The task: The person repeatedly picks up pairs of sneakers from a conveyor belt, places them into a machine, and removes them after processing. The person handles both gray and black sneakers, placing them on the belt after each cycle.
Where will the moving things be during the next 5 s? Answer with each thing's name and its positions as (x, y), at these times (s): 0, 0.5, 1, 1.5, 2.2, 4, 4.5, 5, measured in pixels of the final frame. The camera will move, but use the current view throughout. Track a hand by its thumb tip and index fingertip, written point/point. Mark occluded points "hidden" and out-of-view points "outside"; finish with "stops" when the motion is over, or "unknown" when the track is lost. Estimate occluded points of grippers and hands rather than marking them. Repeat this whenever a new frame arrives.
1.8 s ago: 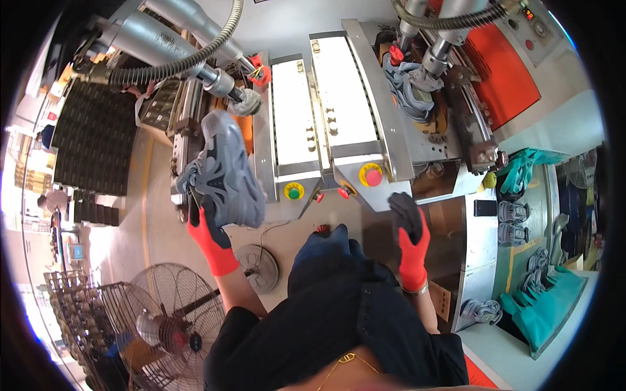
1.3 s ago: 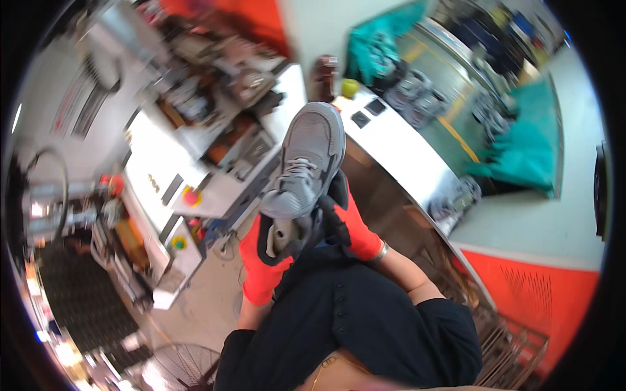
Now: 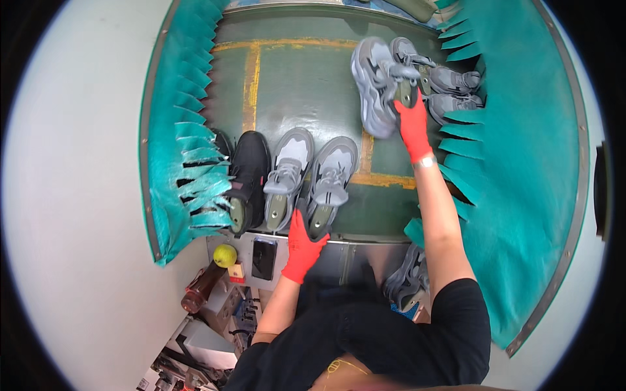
gray sneaker: (381, 86) (397, 84) stops
gray sneaker: (331, 184) (335, 190) (341, 261) (339, 262) (333, 306) (216, 385) outside outside
gray sneaker: (181, 365) (181, 365) (181, 365) (181, 365) (181, 365) (181, 365) (181, 365) (188, 341)
left hand: (325, 235)/(300, 207) (337, 236)/(313, 208) (339, 291)/(323, 271) (336, 276)/(339, 264) (326, 322)/(303, 306) (217, 383)/(211, 388) (238, 388)/outside (243, 380)/(232, 385)
right hand: (394, 102)/(409, 82) (361, 178)/(364, 151) (356, 266)/(359, 259) (331, 298)/(336, 291) (355, 298)/(346, 294) outside (223, 390)/(214, 384) (183, 337)/(167, 326)

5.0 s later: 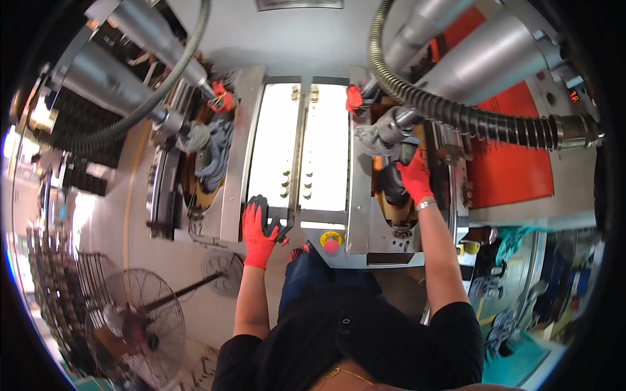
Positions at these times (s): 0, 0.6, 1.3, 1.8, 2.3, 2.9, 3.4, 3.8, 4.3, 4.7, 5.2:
gray sneaker: (398, 171) (405, 270) (454, 337) (480, 336) (483, 336) (481, 336) (475, 351) stops
gray sneaker: (486, 288) (486, 288) (486, 288) (486, 288) (486, 288) (485, 293) (484, 291) (482, 294) (476, 298) (464, 311) (465, 313)
gray sneaker: (434, 366) (434, 366) (434, 366) (434, 366) (434, 366) (434, 366) (434, 366) (436, 367) (446, 353) (449, 354) (441, 358)
left hand: (276, 225)/(263, 202) (354, 280)/(360, 253) (450, 324)/(449, 324) (470, 331)/(465, 324) (481, 322)/(479, 316) (473, 296)/(487, 281) (472, 294)/(487, 280) (475, 297)/(488, 282) (470, 302)/(483, 285) (446, 318)/(465, 299) (448, 322)/(465, 312)
right hand: (397, 162)/(416, 146) (436, 293)/(445, 269) (451, 357)/(455, 349) (472, 339)/(476, 343) outside (466, 349)/(474, 350) (463, 363)/(467, 369) (431, 370)/(428, 381) (430, 359)/(435, 366) (432, 358)/(437, 367) (425, 362)/(432, 371)

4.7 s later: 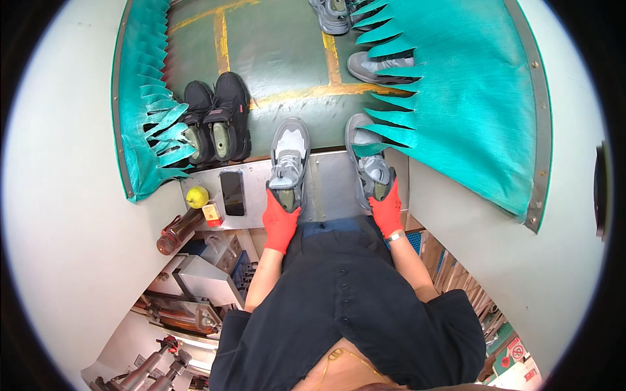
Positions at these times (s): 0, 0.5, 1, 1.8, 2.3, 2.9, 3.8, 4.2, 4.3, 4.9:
gray sneaker: hidden hidden hidden outside outside (232, 375) outside (230, 387) (228, 385) outside
gray sneaker: (289, 164) (290, 167) (290, 169) (267, 307) (260, 386) (289, 390) outside (240, 367) (239, 367) (230, 366)
gray sneaker: (371, 161) (377, 175) (378, 172) (373, 166) (376, 175) stops
left hand: (297, 208)/(265, 184) (303, 203)/(284, 178) (308, 204)/(285, 183) (283, 331)/(245, 317) outside/(265, 389) outside outside (226, 370)/(221, 371) (224, 370)/(218, 371) (229, 364)/(225, 372)
right hand: (370, 197)/(394, 173) (376, 207)/(400, 183) (380, 203)/(401, 178) (379, 178)/(401, 158) (250, 324)/(234, 321) (241, 369)/(222, 360) (247, 380)/(241, 373) (234, 379)/(221, 368) (233, 378)/(220, 366) (259, 390)/(246, 376)

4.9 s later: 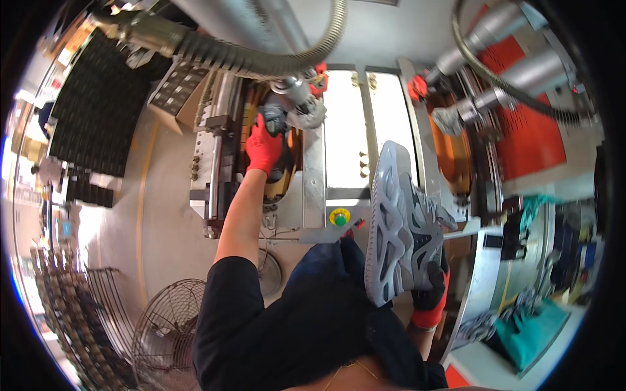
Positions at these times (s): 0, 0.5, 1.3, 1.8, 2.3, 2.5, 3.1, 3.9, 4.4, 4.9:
gray sneaker: (403, 225) (474, 296) (511, 304) (520, 312) (482, 333) (481, 335) (503, 328) (503, 328) (503, 328) hidden
gray sneaker: (275, 132) (321, 146) stops
black sneaker: (514, 253) (514, 253) (514, 253) (514, 253) (514, 253) (514, 253) (513, 268) (513, 270) (494, 296) (497, 299)
left hand: (280, 133)/(259, 112) (357, 220)/(347, 193) (501, 282)/(496, 286) (520, 290)/(515, 293) (510, 297)/(508, 290) (510, 275)/(520, 259) (507, 272)/(512, 263) (501, 274)/(496, 266) (482, 288)/(484, 277) (481, 282)/(484, 268)
right hand: (435, 267)/(434, 236) (462, 324)/(471, 299) (502, 328)/(508, 319) (514, 329)/(520, 325) (477, 344)/(486, 344) (478, 347)/(487, 350) (509, 279)/(513, 283) (511, 274)/(519, 277) (480, 299)/(489, 306) (498, 307)/(504, 302)

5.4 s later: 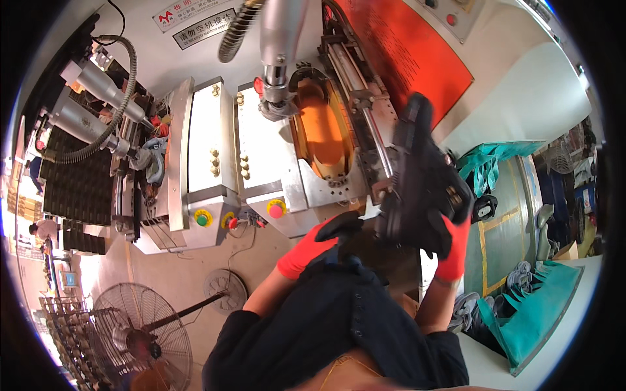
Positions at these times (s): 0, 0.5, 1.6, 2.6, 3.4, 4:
gray sneaker: (154, 161) (154, 161) (154, 161) (171, 170) (147, 238) (446, 290)
black sneaker: (423, 181) (325, 129) (316, 111) stops
left hand: (344, 240)/(356, 215) (253, 231)/(259, 210) (267, 209)/(270, 197) (182, 170)/(162, 162) (143, 253)/(133, 240) (397, 317)/(408, 276)
right hand: (432, 213)/(453, 178) (320, 118)/(331, 97) (349, 189)/(354, 166) (296, 250)/(307, 230) (283, 280)/(280, 248) (442, 288)/(438, 265)

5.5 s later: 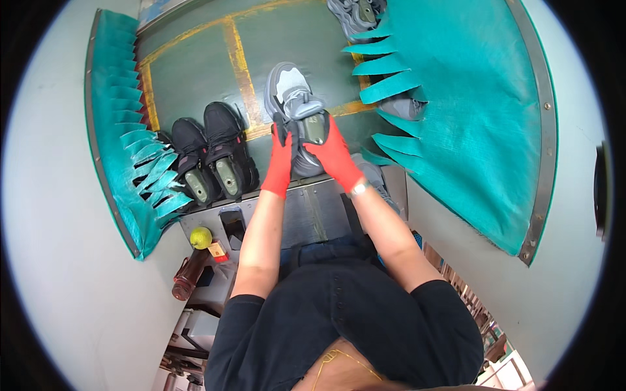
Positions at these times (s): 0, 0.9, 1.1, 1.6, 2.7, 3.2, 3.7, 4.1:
gray sneaker: (296, 115) (312, 111) (313, 111) (316, 107) (322, 94) stops
gray sneaker: (377, 181) (370, 193) (369, 193) (363, 138) (359, 85) stops
black sneaker: (229, 150) (229, 150) (229, 150) (229, 150) (229, 150) (246, 158) (298, 205) (296, 208)
left hand: (296, 130)/(277, 120) (319, 144)/(290, 123) (319, 146)/(291, 124) (329, 152)/(299, 135) (240, 174)/(214, 170) (265, 182)/(226, 175) (315, 248)/(284, 231) (288, 212)/(284, 203)
right hand: (308, 143)/(324, 114) (380, 215)/(388, 187) (378, 210)/(386, 181) (374, 163)/(392, 145) (297, 178)/(307, 149) (286, 171)/(283, 142) (312, 202)/(308, 185) (319, 203)/(323, 193)

